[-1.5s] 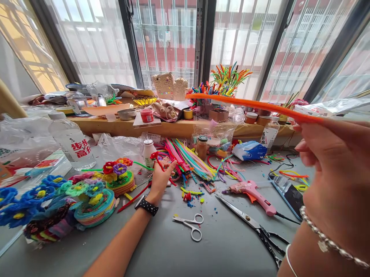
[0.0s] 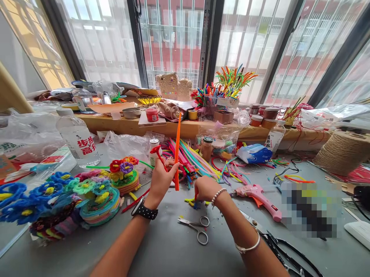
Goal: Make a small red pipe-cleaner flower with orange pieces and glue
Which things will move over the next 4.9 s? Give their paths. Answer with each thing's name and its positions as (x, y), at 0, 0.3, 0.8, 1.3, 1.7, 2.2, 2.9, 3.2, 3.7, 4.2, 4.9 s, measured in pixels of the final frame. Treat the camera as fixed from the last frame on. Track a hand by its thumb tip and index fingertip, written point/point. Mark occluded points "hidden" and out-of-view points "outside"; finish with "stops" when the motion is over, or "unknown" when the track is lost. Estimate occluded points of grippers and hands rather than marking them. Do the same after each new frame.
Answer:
orange pipe cleaner: (177, 150) (177, 151) (192, 158) (194, 159) (193, 160) (189, 159) (185, 155) stops
orange pipe cleaner: (178, 150) (178, 151) (193, 158) (195, 159) (194, 160) (190, 159) (186, 155) stops
red pipe-cleaner flower: (156, 150) (156, 151) (170, 153) (173, 154) (173, 154) (169, 154) (165, 152) stops
yellow-green pipe-cleaner piece: (190, 201) (186, 200) (195, 198) (195, 198) (195, 198) (194, 193) (185, 202) (188, 198) stops
bunch of colourful pipe-cleaner scraps: (197, 205) (197, 206) (204, 199) (204, 199) (205, 203) (203, 203) (203, 203) (204, 203) (205, 200) (203, 203) (207, 204)
left hand: (179, 163)/(168, 164) (179, 163)/(168, 164) (190, 175)/(178, 170) (192, 176)/(180, 171) (193, 176)/(181, 170) (192, 172)/(177, 170) (188, 168)/(174, 168) stops
right hand: (198, 200)/(195, 196) (191, 206)/(191, 197) (199, 189)/(195, 189) (206, 196)/(200, 192) (207, 206)/(204, 200) (193, 195)/(194, 196) (192, 194)/(190, 198) (190, 189)/(191, 186) (204, 185)/(198, 181) (208, 197)/(198, 197) (209, 205)/(203, 202)

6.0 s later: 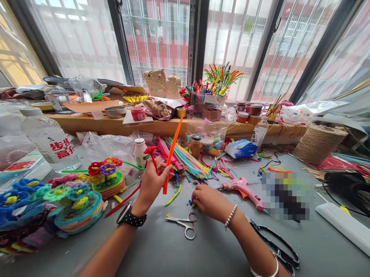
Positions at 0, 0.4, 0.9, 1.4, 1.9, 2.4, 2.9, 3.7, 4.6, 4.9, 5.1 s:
yellow-green pipe-cleaner piece: (174, 196) (174, 196) (174, 196) (174, 196) (180, 204) (183, 203) (181, 201) (191, 188) hidden hidden hidden
bunch of colourful pipe-cleaner scraps: (193, 203) (194, 203) (188, 202) (185, 198) (185, 202) (191, 199) (187, 200) (199, 188) (203, 203) (207, 193) hidden
right hand: (196, 199)/(193, 201) (203, 208)/(196, 199) (189, 207)/(185, 200) (182, 194)/(180, 195) (187, 201)/(185, 202) (195, 205)/(186, 196) (186, 207)/(181, 201) (193, 192)/(192, 191) (212, 207)/(206, 205) (214, 200)/(209, 199) (233, 178)/(230, 178)

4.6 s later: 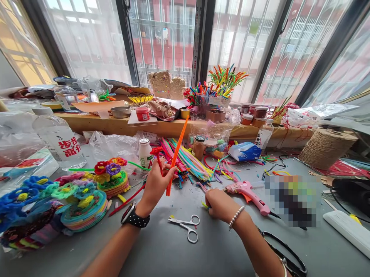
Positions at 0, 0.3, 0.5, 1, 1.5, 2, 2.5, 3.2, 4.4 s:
orange pipe cleaner: (176, 154) (176, 154) (175, 154) (179, 153) (198, 166) (217, 170) (201, 185) (194, 187) (240, 172)
orange pipe cleaner: (176, 154) (177, 154) (176, 154) (179, 153) (197, 165) (216, 169) (199, 185) (194, 186) (186, 170)
red pipe-cleaner flower: (156, 152) (156, 151) (155, 151) (157, 152) (171, 160) (169, 162) (171, 168) (176, 172) hidden
bunch of colourful pipe-cleaner scraps: (206, 205) (209, 195) hidden hidden hidden hidden hidden hidden hidden
left hand: (177, 168)/(165, 169) (177, 168)/(165, 169) (176, 167)/(165, 168) (177, 169)/(165, 169) (186, 183)/(172, 178) (174, 171)/(169, 178) (175, 171)/(170, 178) (199, 187)/(200, 196) (189, 179)/(190, 182)
right hand: (215, 209)/(208, 207) (217, 202)/(212, 201) (237, 180)/(234, 180) (233, 167)/(232, 169) (196, 160)/(194, 167) (220, 155)/(217, 164) (199, 166)/(198, 177) (201, 165)/(198, 172) (246, 161)/(244, 159)

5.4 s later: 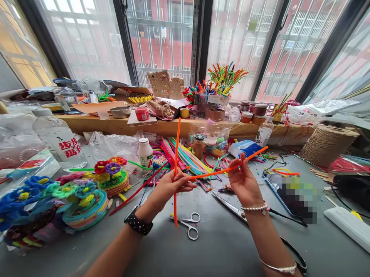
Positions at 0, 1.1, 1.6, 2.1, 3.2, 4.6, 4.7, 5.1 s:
orange pipe cleaner: (230, 169) (198, 179) (197, 178) (197, 180) (197, 167) (193, 169) stops
orange pipe cleaner: (176, 171) (170, 156) (171, 156) (169, 157) (153, 155) (150, 156) stops
left hand: (192, 177)/(179, 181) (187, 176)/(169, 178) (187, 176)/(171, 180) (187, 175)/(172, 180) (177, 168)/(161, 174) (172, 164)/(161, 171) (171, 164)/(156, 172) (171, 165)/(156, 172)
right hand: (243, 158)/(245, 155) (212, 179)/(208, 183) (212, 180)/(207, 183) (213, 183)/(205, 184) (207, 184)/(208, 161) (213, 176)/(211, 174) stops

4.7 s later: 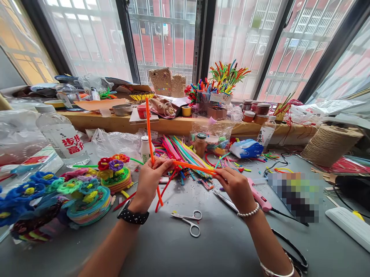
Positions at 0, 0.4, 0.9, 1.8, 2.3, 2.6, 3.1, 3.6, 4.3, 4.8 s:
orange pipe cleaner: (195, 168) (197, 167) (198, 168) (201, 170) (201, 177) stops
orange pipe cleaner: (151, 154) (153, 154) (155, 151) (162, 156) (204, 181) (209, 178) (199, 173) (198, 173) (197, 172) (194, 170)
left hand: (174, 162)/(159, 169) (174, 163)/(159, 170) (176, 164)/(162, 171) (170, 157)/(166, 176) (198, 188)/(193, 202) (187, 180)/(188, 183) (186, 171)/(188, 169) (187, 170)/(188, 165) (180, 164)/(180, 163) (180, 163)/(181, 164)
right hand: (216, 175)/(214, 173) (216, 173)/(215, 173) (218, 170)/(216, 170) (212, 174)/(209, 168) (218, 168)/(210, 172) (234, 160)/(230, 160) (211, 172)/(209, 174) (207, 177)/(204, 178) (199, 188)/(201, 168) (205, 180)/(202, 177)

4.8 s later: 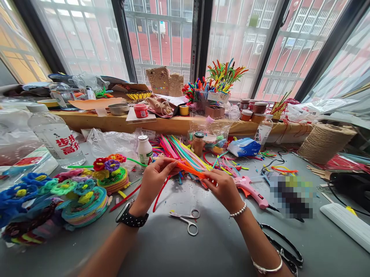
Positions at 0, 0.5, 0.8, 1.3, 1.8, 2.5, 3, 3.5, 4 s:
orange pipe cleaner: (191, 169) (192, 172) (189, 174) (200, 176) (206, 175) (175, 172) (166, 157) (178, 161) (189, 173)
small silver scissors: (186, 219) (186, 219) (186, 219) (186, 219) (186, 219) (186, 219) (187, 220) (197, 191) (198, 190)
left hand: (177, 162)/(178, 164) (177, 164)/(177, 165) (175, 164)/(176, 161) (193, 181)/(195, 180) (200, 183)/(200, 194) (183, 168)/(185, 164) (170, 159)/(173, 159) (179, 165)/(181, 171) (189, 174)/(189, 182)
right hand: (203, 179)/(199, 176) (205, 177)/(202, 178) (206, 178)/(202, 179) (203, 177)/(200, 173) (213, 169)/(203, 167) (193, 208)/(196, 204) (199, 228)/(198, 219) (194, 197)/(197, 209) (211, 187)/(186, 211)

